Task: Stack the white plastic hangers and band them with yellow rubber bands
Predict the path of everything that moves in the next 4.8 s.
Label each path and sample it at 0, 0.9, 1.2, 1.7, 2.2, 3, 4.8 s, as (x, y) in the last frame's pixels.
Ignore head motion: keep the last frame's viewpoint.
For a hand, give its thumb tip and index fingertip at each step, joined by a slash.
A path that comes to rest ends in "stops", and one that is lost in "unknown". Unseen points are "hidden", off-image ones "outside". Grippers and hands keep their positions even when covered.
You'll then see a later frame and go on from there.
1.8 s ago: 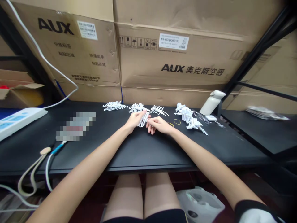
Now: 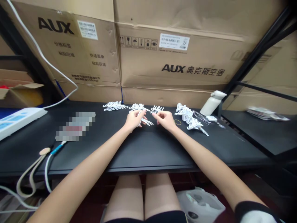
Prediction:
white plastic hanger: hidden (165, 113) (171, 112) (152, 115) (150, 119) (145, 121) hidden
right hand: (154, 114)/(157, 120) (171, 115)/(168, 115) (178, 115)/(174, 116) (156, 121)/(156, 121) (154, 123)/(153, 123) (147, 124)/(149, 124) (147, 124)/(148, 128)

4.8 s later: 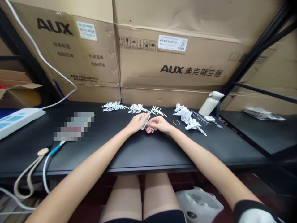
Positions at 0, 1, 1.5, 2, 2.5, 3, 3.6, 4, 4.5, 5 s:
white plastic hanger: hidden hidden (160, 112) (154, 112) (146, 111) (143, 115) (140, 118) (139, 118) hidden hidden
right hand: (146, 125)/(147, 129) (145, 125)/(145, 129) (165, 114)/(164, 115) unknown

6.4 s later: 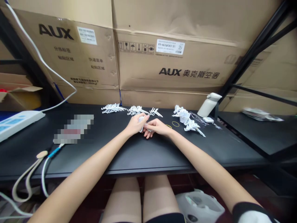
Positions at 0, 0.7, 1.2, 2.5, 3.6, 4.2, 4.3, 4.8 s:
white plastic hanger: hidden hidden (162, 113) (164, 117) (148, 117) (142, 124) (142, 125) hidden
right hand: (144, 126)/(143, 133) (157, 120)/(157, 113) (165, 117)/(164, 115) (168, 120)/(167, 121) (152, 122)/(152, 124) (147, 126)/(148, 127) stops

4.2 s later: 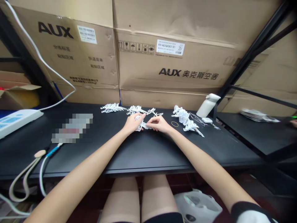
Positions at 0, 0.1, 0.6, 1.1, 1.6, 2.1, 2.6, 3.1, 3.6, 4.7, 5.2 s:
white plastic hanger: (158, 115) (158, 115) (158, 115) (159, 115) (153, 113) (148, 118) (144, 123) hidden hidden hidden hidden
white plastic hanger: hidden hidden hidden hidden hidden hidden hidden (150, 112) (150, 112) (147, 117) (148, 118)
right hand: (147, 125)/(147, 126) (146, 126)/(147, 127) (146, 125)/(148, 127) (162, 118)/(162, 119) (155, 116)/(156, 117) (150, 123)/(151, 124) (147, 125)/(148, 126) (147, 123)/(147, 126) (155, 120)/(154, 116) (153, 121)/(152, 121) (154, 122)/(153, 122)

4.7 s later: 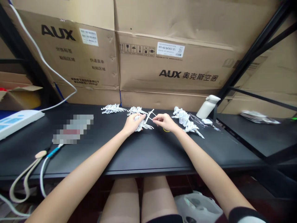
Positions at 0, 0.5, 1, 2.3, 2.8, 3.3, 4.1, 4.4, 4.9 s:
white plastic hanger: (152, 112) (152, 112) (152, 112) (152, 112) (152, 112) (153, 112) (157, 115) (151, 113) (149, 116)
right hand: (153, 122)/(152, 122) (154, 123)/(153, 124) (152, 124)/(151, 126) (146, 127)/(146, 127) (151, 117)/(150, 121) (150, 123)/(153, 117) (159, 118)/(159, 119) (153, 116)/(154, 118) (151, 118)/(153, 120)

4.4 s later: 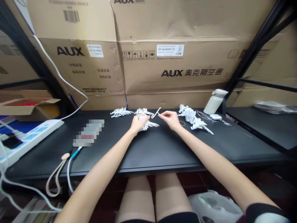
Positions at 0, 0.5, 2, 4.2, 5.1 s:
left hand: (151, 116)/(149, 118) (150, 116)/(149, 116) (155, 119)/(153, 119) (157, 126)/(155, 119) (158, 127)/(154, 122)
right hand: (159, 116)/(160, 117) (158, 117)/(159, 120) (154, 123)/(155, 126) unknown

